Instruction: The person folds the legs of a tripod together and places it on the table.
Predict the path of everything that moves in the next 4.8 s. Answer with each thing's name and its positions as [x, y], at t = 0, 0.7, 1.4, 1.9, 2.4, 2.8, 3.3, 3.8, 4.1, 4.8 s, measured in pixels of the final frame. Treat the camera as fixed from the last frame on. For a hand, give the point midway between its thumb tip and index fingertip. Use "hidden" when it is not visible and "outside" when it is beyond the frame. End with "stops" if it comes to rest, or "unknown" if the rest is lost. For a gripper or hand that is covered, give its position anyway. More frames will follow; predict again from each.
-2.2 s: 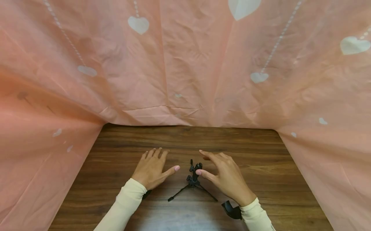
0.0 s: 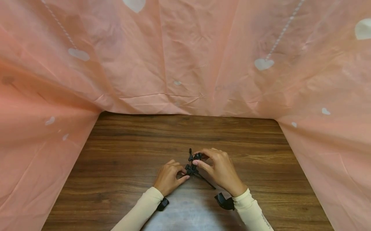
left hand: [192, 176] [191, 176] [191, 174] [190, 173] [190, 172] [190, 172] [190, 170] stops

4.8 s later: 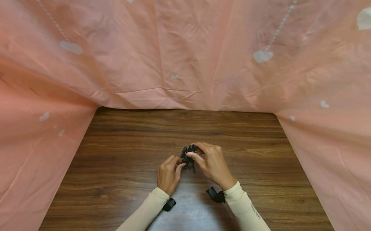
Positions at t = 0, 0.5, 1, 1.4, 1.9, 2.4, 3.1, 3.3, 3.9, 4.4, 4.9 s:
left hand: [188, 163] [188, 162] [188, 163] [184, 155] [193, 148] [199, 147] [198, 148] [197, 148] [197, 149] [194, 146] [195, 147]
right hand: [191, 152] [191, 151] [192, 151] [196, 153] [198, 159] [197, 166] [195, 166] [194, 166] [199, 165] stops

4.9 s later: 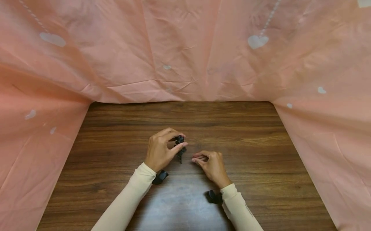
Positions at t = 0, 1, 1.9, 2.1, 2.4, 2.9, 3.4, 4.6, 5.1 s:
left hand: [189, 140] [190, 138] [190, 138] [191, 138] [191, 138] [190, 137] [190, 136] [196, 136] [197, 135]

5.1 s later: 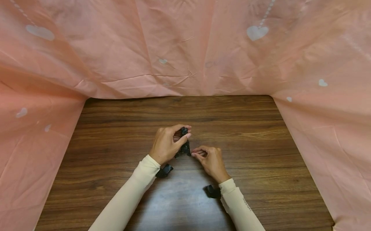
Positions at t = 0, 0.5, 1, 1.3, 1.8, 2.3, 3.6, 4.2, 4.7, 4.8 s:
black mini tripod: [185, 145] [186, 146] [186, 147] [186, 146] [184, 145] [183, 141] [183, 141] [183, 147] [182, 151] [182, 152]
left hand: [195, 132] [198, 133] [198, 135] [197, 135] [194, 132] [184, 126] [166, 133] [165, 144] [165, 150] [165, 151]
right hand: [195, 152] [194, 154] [193, 155] [193, 155] [194, 155] [192, 153] [202, 145] [202, 150] [201, 153] [201, 154]

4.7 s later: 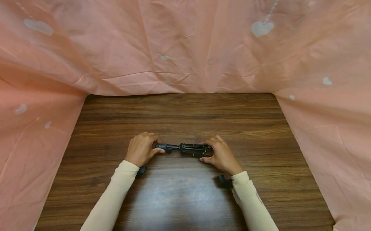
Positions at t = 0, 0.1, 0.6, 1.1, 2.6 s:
left hand: [166, 148] [166, 149] [167, 152] [168, 153] [168, 156]

